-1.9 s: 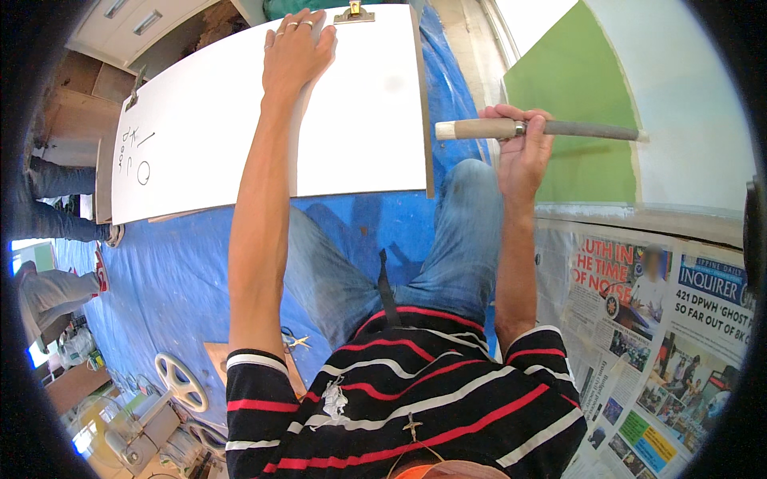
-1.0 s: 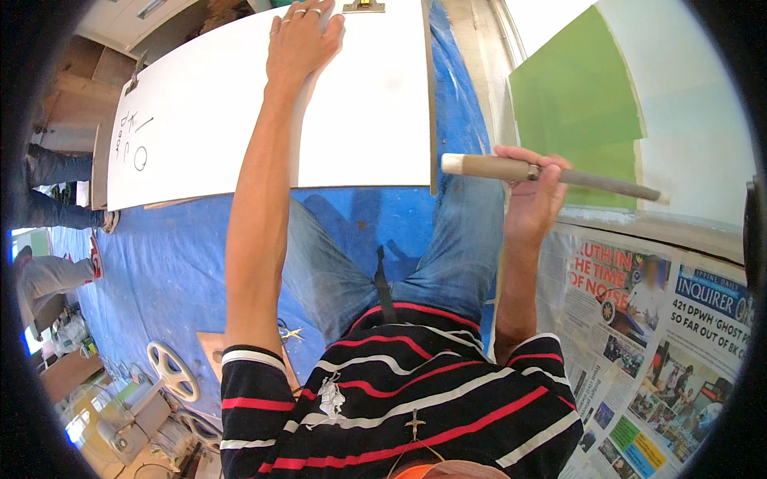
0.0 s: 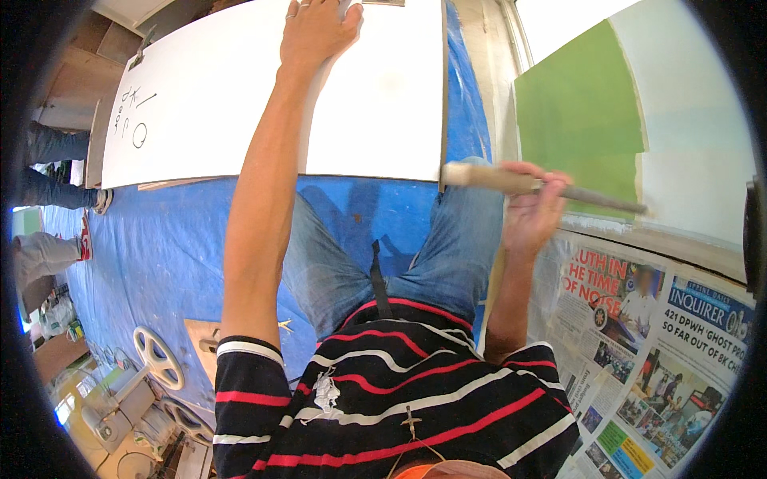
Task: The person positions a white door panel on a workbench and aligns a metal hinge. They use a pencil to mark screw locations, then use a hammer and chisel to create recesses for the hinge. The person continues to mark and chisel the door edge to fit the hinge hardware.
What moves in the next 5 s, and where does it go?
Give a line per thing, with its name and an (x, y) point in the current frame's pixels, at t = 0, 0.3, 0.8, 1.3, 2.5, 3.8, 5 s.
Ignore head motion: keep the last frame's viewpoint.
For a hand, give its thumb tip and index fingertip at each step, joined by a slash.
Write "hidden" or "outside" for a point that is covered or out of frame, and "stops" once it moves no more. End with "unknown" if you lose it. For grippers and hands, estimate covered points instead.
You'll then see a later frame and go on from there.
metal file with wooden handle: (545, 187) (547, 185) (575, 136) (576, 96) (561, 26) (546, 35) (550, 80)
right hand: (569, 187)/(552, 173) (567, 184)/(551, 170) (586, 133)/(569, 120) (581, 91)/(562, 83) (551, 14)/(543, 15) (538, 22)/(526, 21) (549, 69)/(534, 64)

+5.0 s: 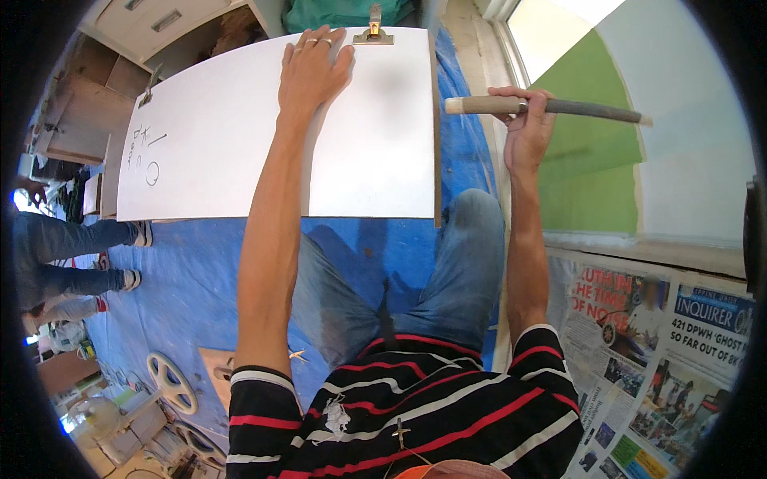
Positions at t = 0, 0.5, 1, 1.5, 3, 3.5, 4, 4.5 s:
metal file with wooden handle: (545, 105) (546, 121) (551, 143) (443, 199) (300, 380) (301, 373) stops
black-handled scissors: (296, 356) (296, 356) (296, 356) (296, 356) (296, 356) (296, 356) (291, 342) (260, 326)
left hand: (344, 52)/(338, 30) (347, 49)/(340, 31) (352, 45)/(343, 30) (389, 92)/(397, 81) (304, 373)/(307, 377) (313, 349)/(315, 358) (291, 353)/(292, 359) (245, 351)/(251, 360)
right hand: (543, 95)/(528, 91) (546, 112)/(532, 104) (553, 134)/(538, 128) (456, 196)/(433, 197) (275, 153)/(282, 140) (285, 158)/(282, 150) (250, 208)/(252, 190) (286, 306)/(273, 293)

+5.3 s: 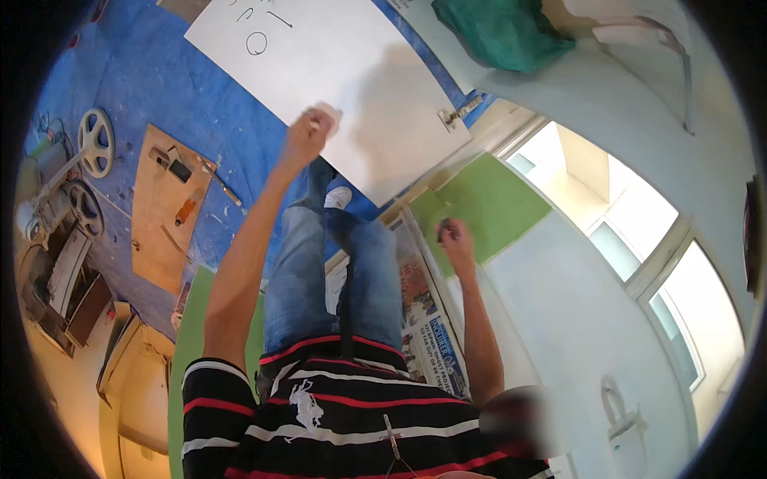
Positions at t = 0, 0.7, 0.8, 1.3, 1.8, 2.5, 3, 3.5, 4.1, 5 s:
black-handled scissors: (446, 229) (493, 163) (492, 161) (484, 153) (485, 152) (484, 159) stops
left hand: (328, 118)/(326, 119) outside outside outside (295, 0)/outside (291, 3)/outside stops
right hand: (438, 225)/(439, 223) (490, 157)/(493, 182) (488, 156)/(496, 181) (479, 149)/(493, 174) (478, 148)/(494, 170) (476, 156)/(493, 177) (476, 156)/(491, 180) (474, 156)/(490, 176) (474, 155)/(488, 178) (473, 156)/(489, 182)

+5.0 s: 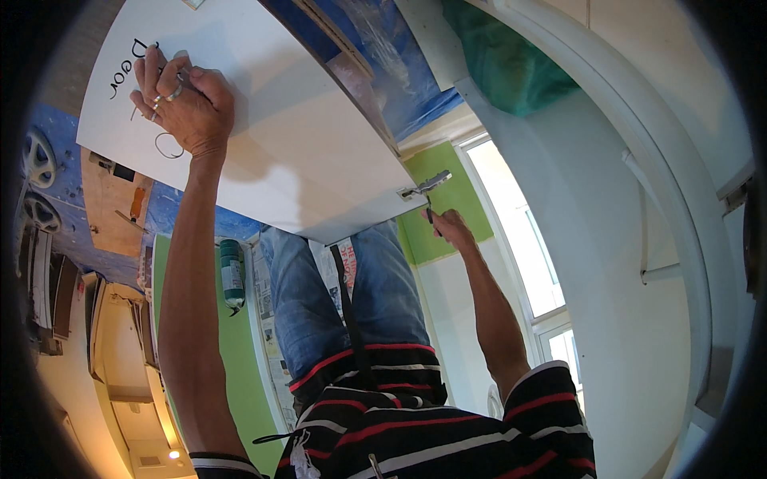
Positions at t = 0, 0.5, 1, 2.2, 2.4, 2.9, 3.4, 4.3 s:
black-handled scissors: (431, 216) (430, 215) (431, 214) (431, 214) (432, 214) (432, 213) (445, 201) (434, 198)
right hand: (425, 209)/(434, 232) (421, 211)/(439, 231) (421, 211)/(439, 231) (427, 211)/(438, 233) (422, 209)/(439, 227) (427, 209)/(437, 230) (436, 197)/(443, 212) (433, 198)/(426, 203)

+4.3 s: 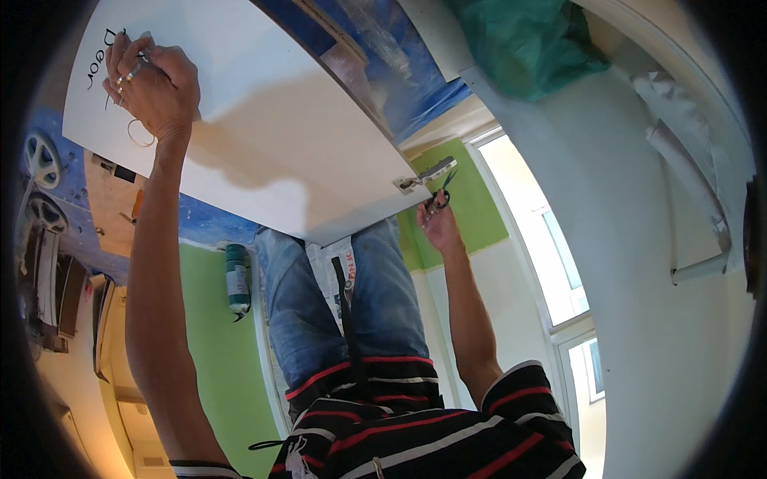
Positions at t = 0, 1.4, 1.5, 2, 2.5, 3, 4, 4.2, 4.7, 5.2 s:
metal file with wooden handle: hidden (144, 205) (144, 205) (173, 162) (173, 178) (158, 255) (437, 203) (448, 211) (447, 222) (449, 204)
black-handled scissors: (441, 194) (265, 158) (263, 142) (263, 131) (227, 135) (195, 153) stops
left hand: (163, 48)/(152, 34) (141, 199)/(135, 194) (162, 193)/(159, 190) (197, 169)/(188, 172) (198, 184)/(200, 178) (190, 271)/(186, 246) (364, 89)/(365, 76) (357, 89)/(357, 77) (357, 94)/(353, 84) (360, 98)/(357, 88)
right hand: (440, 195)/(433, 200) (282, 162)/(288, 155) (279, 147)/(287, 142) (253, 129)/(281, 125) (241, 134)/(254, 139) (210, 201)/(215, 182) (415, 192)/(413, 178) (427, 198)/(425, 183) (426, 217)/(433, 197) (426, 197)/(432, 177)

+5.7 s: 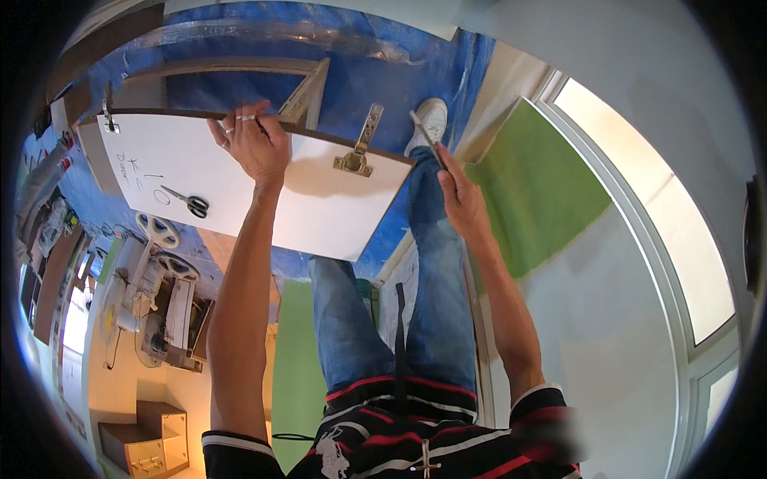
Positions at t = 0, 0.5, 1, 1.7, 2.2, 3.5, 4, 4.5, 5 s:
metal file with wooden handle: (443, 165) (454, 193) (449, 192) (439, 171) (446, 187) (444, 160) (439, 157) (444, 195) (442, 199)
right hand: (437, 172)/(437, 144) (453, 203)/(451, 175) (444, 196)/(436, 169) (430, 167)/(426, 141) (441, 186)/(435, 165) (427, 158)/(433, 136) (428, 158)/(427, 145) (430, 188)/(425, 157) (428, 190)/(423, 157)

